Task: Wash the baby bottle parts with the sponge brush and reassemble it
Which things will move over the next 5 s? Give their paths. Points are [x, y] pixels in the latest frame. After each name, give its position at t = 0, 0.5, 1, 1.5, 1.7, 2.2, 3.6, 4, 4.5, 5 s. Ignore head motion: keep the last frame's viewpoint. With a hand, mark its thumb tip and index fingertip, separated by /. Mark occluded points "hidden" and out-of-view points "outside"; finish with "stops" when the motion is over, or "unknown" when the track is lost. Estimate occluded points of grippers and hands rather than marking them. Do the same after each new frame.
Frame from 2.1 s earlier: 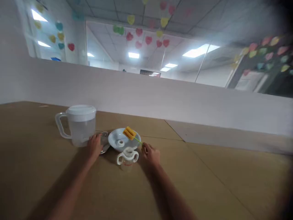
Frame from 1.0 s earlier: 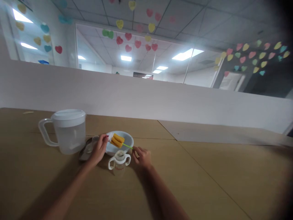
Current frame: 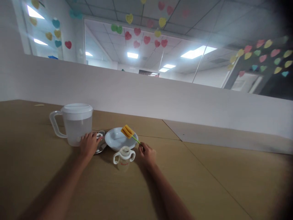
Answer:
yellow sponge brush with green handle: [130, 133] [129, 134] [129, 134] [130, 133] [131, 132] [122, 137] [126, 141] [145, 136] [142, 138] [142, 139]
clear baby bottle with white handles: [124, 158] [124, 158] [124, 158] [124, 156] [123, 152] [106, 137] [107, 134] [109, 127] [120, 147] [122, 158]
white screw collar with nipple: [99, 136] [97, 140] [98, 142] [95, 143] stops
left hand: [101, 137]/[97, 136] [99, 140]/[94, 143] [99, 140]/[94, 140] [130, 161]/[129, 145] [129, 155]/[125, 140] [113, 136]/[109, 127] [111, 138]/[117, 130] [117, 131]/[121, 131] [124, 144]/[121, 134] [127, 160]/[124, 147]
right hand: [140, 146]/[138, 145] [140, 146]/[138, 146] [140, 146]/[138, 145] [141, 146]/[139, 145] [142, 145]/[139, 144] [135, 149]/[132, 146] [142, 147]/[142, 150] [151, 147]/[150, 146] [146, 149]/[145, 151] [142, 150]/[142, 151]

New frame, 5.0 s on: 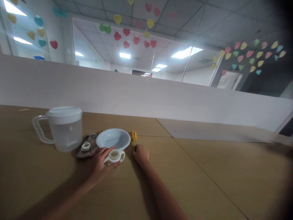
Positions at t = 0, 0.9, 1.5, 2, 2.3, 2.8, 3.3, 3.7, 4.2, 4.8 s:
bottle straw with round disc: hidden hidden hidden hidden hidden hidden hidden [88, 131] [103, 126] [110, 135]
thin wire straw brush: [110, 141] [110, 141] [110, 141] [110, 141] [110, 141] [121, 140] [120, 136] [120, 138] [121, 136] [119, 131]
left hand: [119, 160]/[115, 148] [53, 128]/[29, 124] [88, 145]/[89, 141] [90, 149]/[90, 149] [92, 142]/[93, 144] [94, 143]/[93, 145] [93, 140]/[92, 142] [85, 134]/[85, 133] [99, 127]/[99, 126] [109, 136]/[110, 135]
right hand: [135, 149]/[135, 150] [134, 148]/[135, 150] [133, 148]/[133, 151] [133, 145]/[132, 146] [133, 139]/[132, 137] [128, 133]/[129, 135] [123, 125]/[122, 122] [118, 127]/[116, 126] [122, 122]/[119, 127] [132, 120]/[125, 121]

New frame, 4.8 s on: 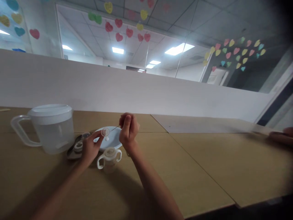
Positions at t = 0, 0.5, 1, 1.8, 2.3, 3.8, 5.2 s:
thin wire straw brush: [114, 128] [110, 130] [109, 132] hidden hidden hidden [108, 130]
left hand: [104, 134]/[105, 133] [105, 136]/[106, 135] [105, 135]/[106, 136] [106, 136]/[106, 139] unknown
right hand: [128, 117]/[120, 118] [120, 122]/[113, 124] [117, 124]/[110, 125] [108, 129]/[103, 129] [100, 134]/[100, 134] [102, 122]/[107, 130] [115, 119]/[118, 132]

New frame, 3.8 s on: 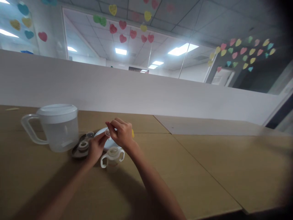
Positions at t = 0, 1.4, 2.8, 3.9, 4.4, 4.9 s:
bottle straw with round disc: [108, 133] [107, 135] [105, 134] [112, 142] [113, 133] [115, 122]
thin wire straw brush: hidden [113, 130] hidden [129, 119] [130, 124] hidden
left hand: [109, 135]/[110, 136] [109, 135]/[109, 138] [108, 135]/[106, 141] [110, 141]/[112, 143] [116, 143]/[117, 144] [117, 125]/[117, 124]
right hand: [107, 122]/[111, 130] [121, 119]/[123, 132] [103, 126]/[104, 130] [138, 108]/[139, 117] [134, 115]/[134, 122] unknown

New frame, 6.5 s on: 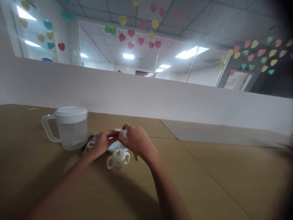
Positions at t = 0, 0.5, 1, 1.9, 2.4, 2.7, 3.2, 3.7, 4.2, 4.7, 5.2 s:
white screw collar with nipple: [91, 144] [92, 144] [92, 144] [116, 121] [115, 133] [115, 132] [125, 135] [124, 146] [118, 152] stops
bottle straw with round disc: [124, 134] [123, 142] [120, 149] [119, 152] [119, 152] [119, 152] [123, 149] [120, 153] hidden hidden hidden
left hand: [122, 136]/[122, 137] [113, 138]/[115, 137] [91, 143]/[94, 142] [110, 122]/[109, 120] [110, 124]/[109, 124] [112, 130]/[112, 130] [121, 159]/[116, 141] [122, 161]/[117, 144] [123, 160]/[116, 144] [124, 161]/[118, 148] [123, 160]/[117, 144]
right hand: [123, 134]/[123, 134] [122, 143]/[122, 141] [120, 152]/[119, 146] [107, 143]/[109, 130] [108, 139]/[106, 124] [111, 138]/[110, 127] [121, 138]/[123, 139] [125, 147]/[121, 144] [121, 150]/[115, 147] [114, 144]/[118, 140] [114, 149]/[116, 141]

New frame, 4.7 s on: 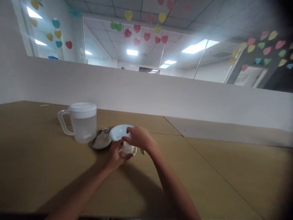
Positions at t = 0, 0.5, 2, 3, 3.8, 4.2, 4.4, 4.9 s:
clear dome bottle cap: [105, 132] [105, 132] [105, 132] [106, 127] [129, 141] stops
left hand: [132, 154]/[126, 142] [131, 153]/[125, 139] [133, 153]/[126, 139] [109, 128]/[108, 126] [132, 157]/[130, 141] [132, 155]/[128, 143] [132, 155]/[129, 144] [132, 155]/[129, 146]
right hand: [123, 138]/[127, 134] [123, 142]/[124, 135] [124, 145]/[129, 140] [129, 136]/[134, 130] [130, 150]/[126, 138] [131, 151]/[126, 139] stops

